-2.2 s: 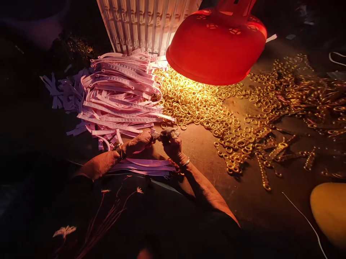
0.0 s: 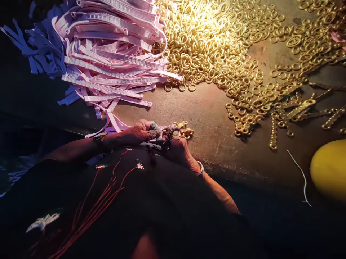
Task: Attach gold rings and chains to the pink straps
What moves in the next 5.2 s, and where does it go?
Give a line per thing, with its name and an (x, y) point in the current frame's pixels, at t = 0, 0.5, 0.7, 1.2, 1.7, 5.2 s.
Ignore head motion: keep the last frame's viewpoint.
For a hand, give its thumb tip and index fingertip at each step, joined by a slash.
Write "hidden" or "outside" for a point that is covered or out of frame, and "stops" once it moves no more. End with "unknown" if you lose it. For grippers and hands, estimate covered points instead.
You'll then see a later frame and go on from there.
pink strap: (115, 124) (114, 124) (118, 125) (146, 130) (146, 130) hidden
gold ring clasp: (169, 132) (163, 129) (176, 127) (183, 128) (183, 128) hidden
left hand: (164, 137)/(157, 138) (165, 132)/(158, 131) (173, 135)/(170, 135) unknown
right hand: (155, 140)/(165, 139) (155, 134)/(162, 137) (177, 128)/(179, 129) (246, 129)/(248, 128) unknown

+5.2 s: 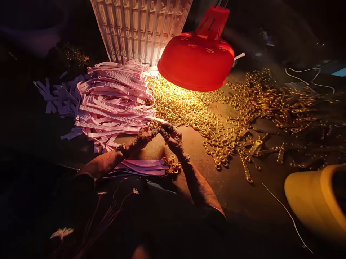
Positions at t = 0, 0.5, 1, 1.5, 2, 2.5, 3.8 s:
gold ring clasp: (162, 129) (163, 130) (160, 131) (161, 138) (158, 130) (159, 134) hidden
right hand: (160, 130)/(159, 127) (161, 131)/(161, 133) (158, 129)/(160, 132) (158, 134)/(159, 136) (158, 128)/(157, 129) (160, 135)/(161, 136) unknown

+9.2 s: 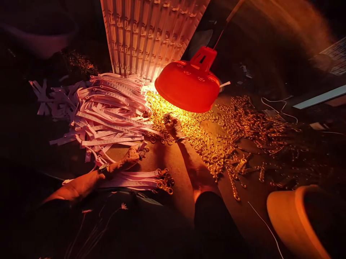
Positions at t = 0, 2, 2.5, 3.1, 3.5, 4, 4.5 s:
pink strap: (108, 159) (105, 157) (107, 151) (107, 153) (108, 151) (108, 153) (110, 169)
gold ring clasp: (169, 119) hidden (157, 146) (154, 150) (154, 149) (154, 171) (151, 180)
left hand: (151, 153)/(147, 152) (148, 155)/(145, 156) (151, 143)/(149, 146) (154, 151)/(149, 153) (156, 153)/(150, 154) (155, 171)/(147, 172) (155, 188)/(146, 186)

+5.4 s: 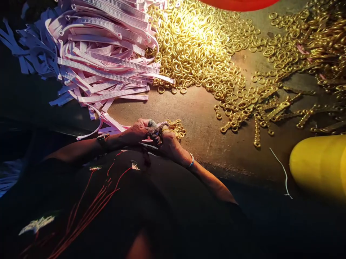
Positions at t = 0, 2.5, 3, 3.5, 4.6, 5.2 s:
pink strap: hidden (117, 108) (119, 110) (113, 112) (112, 110) (108, 108)
left hand: (163, 133)/(154, 133) (156, 112)/(152, 116) (160, 109)/(160, 108) (161, 104)/(160, 103) (156, 102)/(151, 101) (152, 93)/(151, 97)
right hand: (148, 138)/(157, 136) (160, 94)/(157, 92) (175, 32)/(173, 27) (174, 40)/(174, 43) (160, 94)/(157, 98) (168, 80)/(167, 84)

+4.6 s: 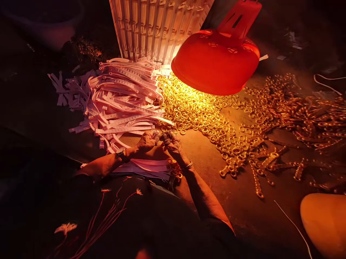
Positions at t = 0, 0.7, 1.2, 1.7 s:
left hand: (159, 140)/(155, 140) (156, 133)/(155, 135) (162, 139)/(156, 141) (166, 146)/(158, 146)
right hand: (163, 136)/(160, 137) (170, 127)/(169, 129) (162, 136)/(161, 137) unknown

